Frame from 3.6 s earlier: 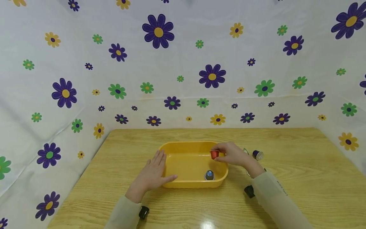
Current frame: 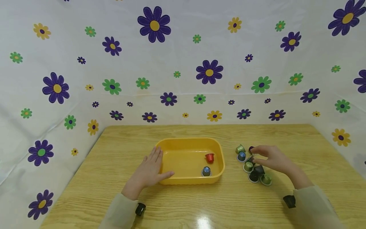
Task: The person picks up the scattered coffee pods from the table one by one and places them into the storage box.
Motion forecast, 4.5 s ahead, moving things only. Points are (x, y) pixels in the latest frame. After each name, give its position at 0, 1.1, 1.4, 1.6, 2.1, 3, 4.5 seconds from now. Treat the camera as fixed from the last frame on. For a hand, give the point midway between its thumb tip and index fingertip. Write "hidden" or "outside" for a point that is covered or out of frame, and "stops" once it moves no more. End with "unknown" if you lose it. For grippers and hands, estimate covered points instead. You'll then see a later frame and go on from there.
right hand: (241, 154) (251, 163) (251, 164) (250, 165) (250, 166) (250, 169) (247, 171)

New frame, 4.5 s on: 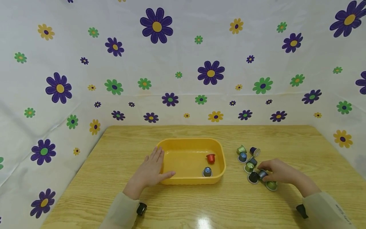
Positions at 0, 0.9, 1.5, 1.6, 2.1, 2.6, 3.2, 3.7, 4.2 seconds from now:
blue-gray coffee pod: (262, 175) (263, 168) (257, 162) (256, 161) (247, 157) (235, 153) (224, 151) (215, 149) (207, 147)
right hand: (249, 172) (251, 164) (245, 160) (243, 159) (235, 155) (225, 151) (215, 149) (206, 147) (198, 145)

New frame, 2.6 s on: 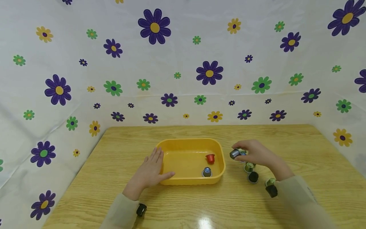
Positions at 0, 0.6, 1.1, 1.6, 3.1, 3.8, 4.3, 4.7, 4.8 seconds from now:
blue-gray coffee pod: (234, 153) (224, 151) (214, 149) (206, 147) (201, 156) (201, 165) stops
right hand: (224, 151) (214, 149) (205, 147) (197, 145) (193, 154) (193, 155) (194, 154) (196, 153) (198, 153)

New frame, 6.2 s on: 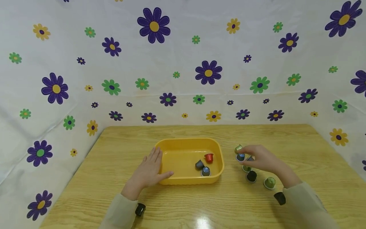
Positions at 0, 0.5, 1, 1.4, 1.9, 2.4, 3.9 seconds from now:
light green coffee pod: (269, 183) (269, 183) (269, 183) (269, 183) (269, 183) (270, 182) (265, 173)
right hand: (230, 156) (241, 160) (249, 163) (251, 167) (253, 172) (253, 175) (251, 169)

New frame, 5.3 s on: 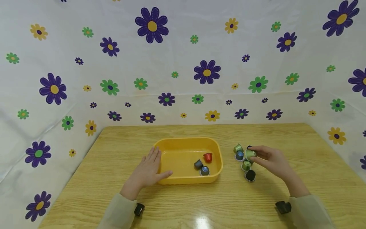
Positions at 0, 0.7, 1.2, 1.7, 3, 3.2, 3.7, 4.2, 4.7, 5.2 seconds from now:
light green coffee pod: (250, 155) (236, 151) (228, 148) (219, 146) (201, 146) (200, 146) (197, 146) (195, 156) stops
right hand: (240, 151) (227, 149) (219, 146) (211, 143) (193, 144) (192, 144) (189, 145) (189, 145) (189, 147) (192, 147)

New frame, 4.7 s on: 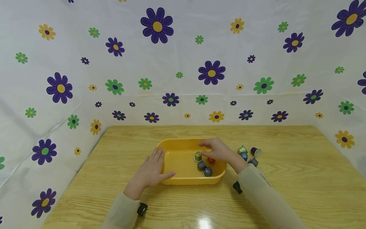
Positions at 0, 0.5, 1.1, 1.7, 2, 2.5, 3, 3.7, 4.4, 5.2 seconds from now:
right hand: (192, 148) (196, 148) (212, 149) (230, 151) (236, 153) (237, 158) (239, 164) (241, 169) (241, 172) (240, 175)

